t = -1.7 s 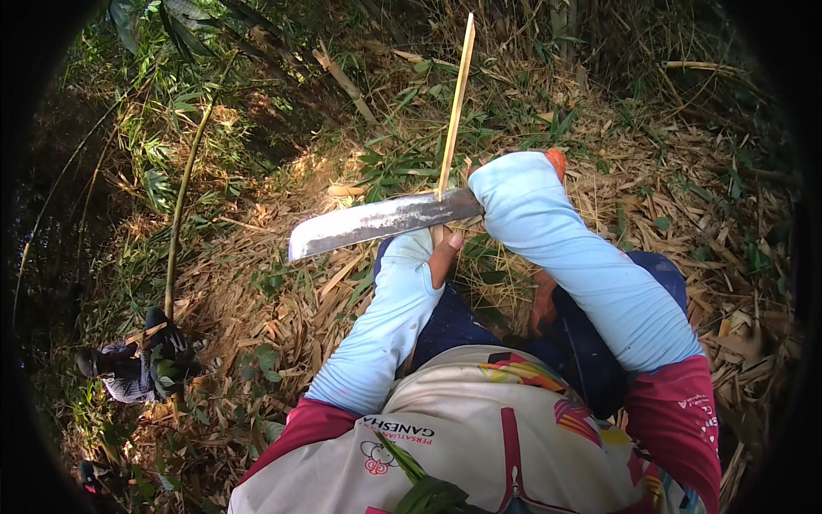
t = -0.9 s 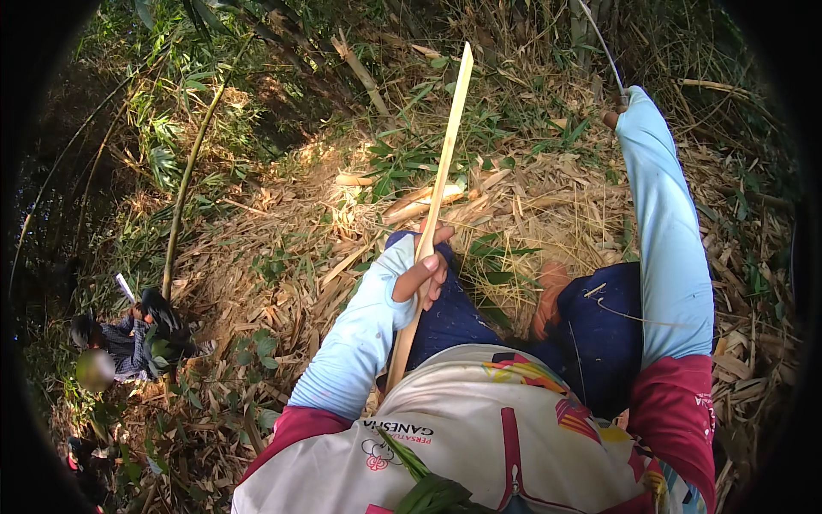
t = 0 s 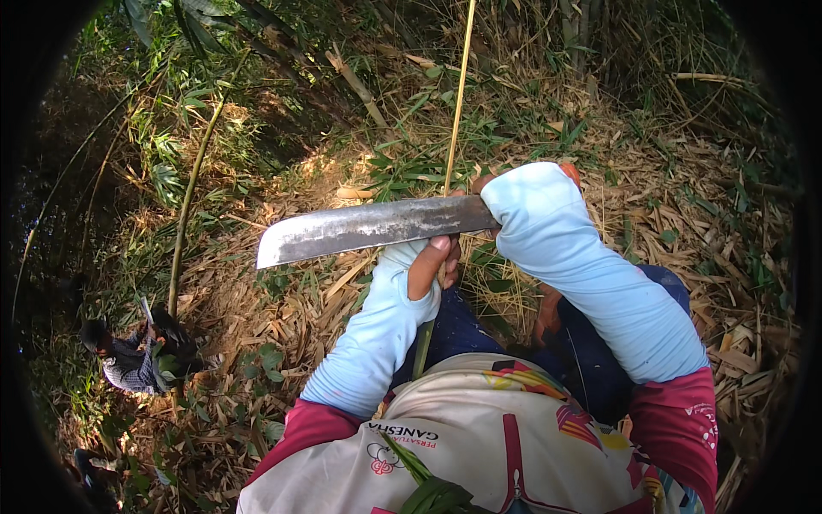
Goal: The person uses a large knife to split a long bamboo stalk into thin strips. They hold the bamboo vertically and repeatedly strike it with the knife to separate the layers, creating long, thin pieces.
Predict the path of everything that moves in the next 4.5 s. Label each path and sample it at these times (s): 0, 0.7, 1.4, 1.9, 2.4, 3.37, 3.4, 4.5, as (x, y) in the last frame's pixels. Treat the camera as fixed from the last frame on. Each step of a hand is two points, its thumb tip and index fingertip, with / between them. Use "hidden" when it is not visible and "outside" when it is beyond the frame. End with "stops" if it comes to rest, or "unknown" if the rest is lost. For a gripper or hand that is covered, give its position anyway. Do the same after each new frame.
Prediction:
large steel machete: (405, 220) (491, 58) (406, 243) (412, 242) (446, 151) (577, 63) (573, 69) (541, 116)
long tapered bamboo strip: (446, 193) (449, 238) (431, 207) (448, 206) (440, 225) (356, 224) (358, 225) (354, 189)
left hand: (445, 231)/(451, 202) (449, 278)/(454, 245) (444, 240)/(442, 211) (453, 260)/(444, 227) (438, 279)/(440, 242) (358, 244)/(375, 218) (364, 252)/(381, 226) (358, 206)/(379, 198)
right hand: (487, 215)/(497, 211) (581, 123)/(575, 111) (494, 228)/(491, 219) (500, 218)/(498, 212) (549, 169)/(532, 143) (596, 163)/(598, 131) (594, 169)/(595, 137) (551, 168)/(555, 117)

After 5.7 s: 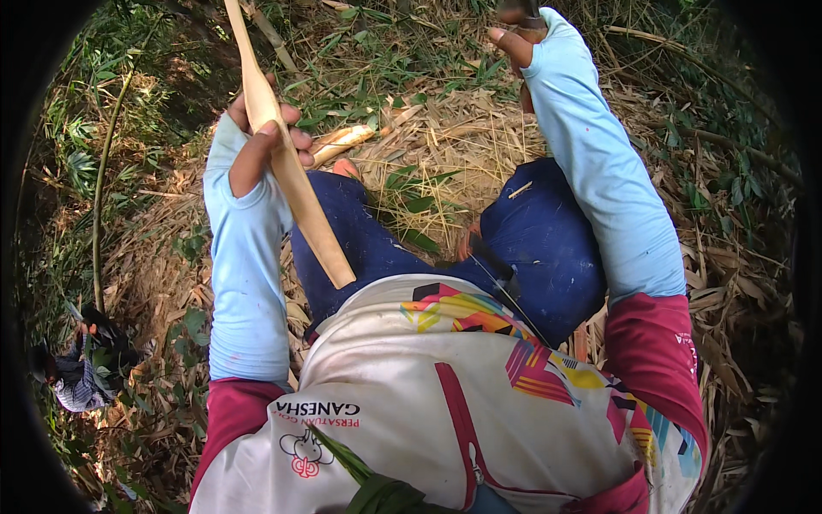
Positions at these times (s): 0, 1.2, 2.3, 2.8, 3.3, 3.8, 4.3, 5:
large steel machete: (516, 10) (364, 177) stops
long tapered bamboo strip: (258, 93) (407, 83) (421, 91) (416, 93) (412, 99) (410, 105) (405, 96) (409, 107)
left hand: (273, 123)/(266, 80) (432, 112)/(398, 70) (476, 165)/(430, 109) (459, 174)/(426, 113) (448, 173)/(409, 119) (453, 178)/(413, 126) (473, 167)/(407, 103) (461, 194)/(417, 119)
right hand: (495, 30)/(513, 19) (476, 134)/(469, 106) (479, 121)/(474, 99) (479, 115)/(471, 95) (476, 113)/(472, 93) (476, 109)/(476, 97) (472, 120)/(462, 105) (473, 120)/(464, 102)

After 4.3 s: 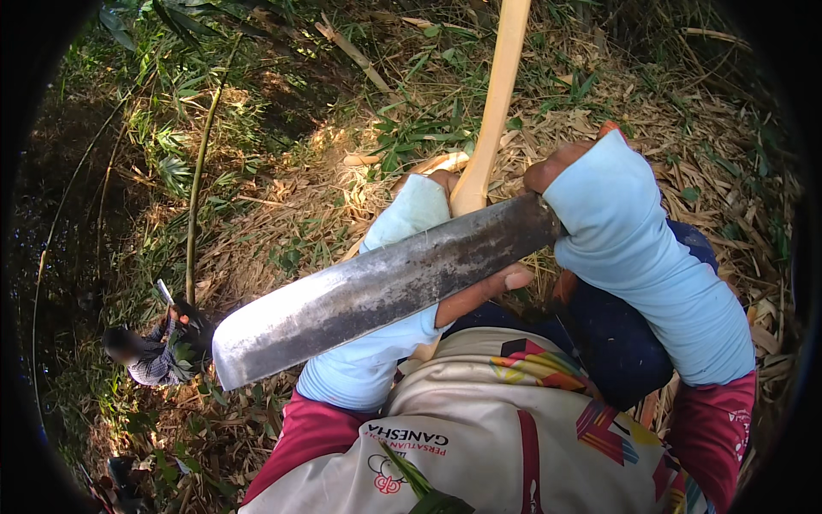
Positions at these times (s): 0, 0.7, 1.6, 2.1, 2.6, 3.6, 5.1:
large steel machete: (430, 269) (433, 264) (427, 261) (429, 261) (431, 258) (444, 176) (429, 217)
long tapered bamboo strip: (471, 190) (481, 192) (474, 192) (476, 197) (474, 200) (493, 140) (466, 161)
left hand: (539, 280)/(476, 193) (531, 292)/(491, 204) (503, 236)/(478, 198) (528, 298)/(473, 202) (523, 290)/(463, 190) (523, 192)/(503, 160) (519, 236)/(468, 169)
right hand: (550, 204)/(538, 186) (550, 203)/(541, 184) (554, 229)/(535, 197) (538, 209)/(527, 195) (538, 204)/(535, 192) (554, 152)/(553, 142) (545, 193)/(542, 170)

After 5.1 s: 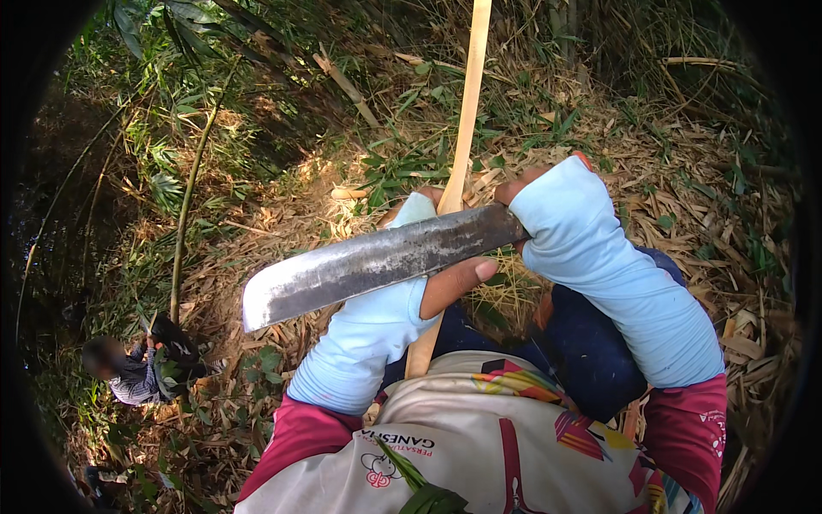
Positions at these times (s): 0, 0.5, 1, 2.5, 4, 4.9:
large steel machete: (417, 249) (425, 249) (468, 103) (411, 281) stops
long tapered bamboo strip: (451, 202) (462, 204) (458, 223) (463, 224) stops
left hand: (494, 264)/(452, 208) (498, 261)/(478, 221) (490, 258)/(465, 262) (499, 305)/(471, 242) (492, 289)/(470, 238) (492, 289)/(475, 246)
right hand: (519, 228)/(516, 209) (517, 209)/(522, 200) (569, 135)/(564, 126) (528, 243)/(509, 219) (519, 228)/(513, 213) (514, 235)/(507, 219)

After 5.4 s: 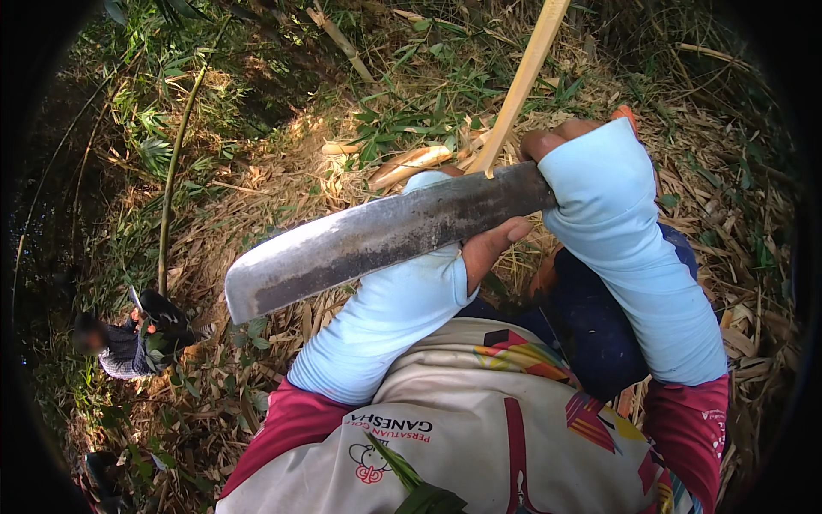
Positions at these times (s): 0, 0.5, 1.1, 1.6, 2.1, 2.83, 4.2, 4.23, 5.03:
large steel machete: (430, 218) (428, 188) (655, 13) (417, 179) (417, 222) (417, 231) (413, 245) (413, 245) (413, 238)
long tapered bamboo strip: (480, 167) (465, 149) (445, 178) (470, 136) (472, 162) (474, 168) (465, 178) (466, 178) (476, 177)
left hand: (515, 235)/(491, 189) (490, 207)/(473, 171) (463, 213)/(457, 189) (482, 184)/(479, 154) (521, 256)/(480, 163) (515, 255)/(473, 189) (518, 273)/(467, 184) (518, 271)/(469, 186) (521, 244)/(501, 213)
right hand: (544, 172)/(541, 155) (532, 159)/(524, 146) (637, 75)/(653, 73) (547, 181)/(539, 158) (539, 195)/(530, 173) (535, 193)/(526, 172) (522, 202)/(510, 178) (523, 203)/(510, 179) (534, 198)/(512, 164)

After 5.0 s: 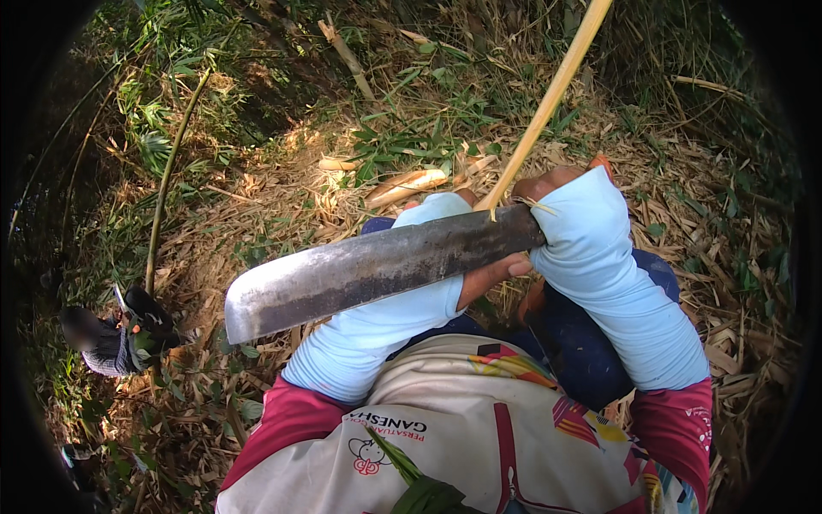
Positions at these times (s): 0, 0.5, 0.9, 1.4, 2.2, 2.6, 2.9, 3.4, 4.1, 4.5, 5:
large steel machete: (424, 256) (421, 262) (424, 264) (425, 255) (449, 193) (650, 86) (655, 71) (605, 36) (417, 242) (427, 232) (429, 221)
long tapered bamboo strip: (487, 204) (485, 202) (490, 206) (490, 203) (490, 181) (446, 205) (433, 179) (425, 169) (467, 175) (471, 170) (475, 167)
left hand: (524, 266)/(507, 238) (523, 280)/(491, 225) (521, 271)/(500, 232) (519, 271)/(494, 229) (503, 266)/(477, 231) (468, 245)/(448, 234) (436, 189)/(448, 180) (406, 162)/(444, 157) (468, 188)/(458, 169) (489, 187)/(460, 170) (487, 187)/(469, 177)
right hand: (535, 225)/(518, 194) (527, 236)/(515, 204) (521, 237)/(517, 199) (522, 230)/(516, 201) (544, 189)/(532, 162) (643, 111)/(650, 119) (637, 109)/(649, 102) (579, 106)/(599, 65) (541, 220)/(519, 192) (541, 217)/(526, 190) (537, 211)/(530, 184)

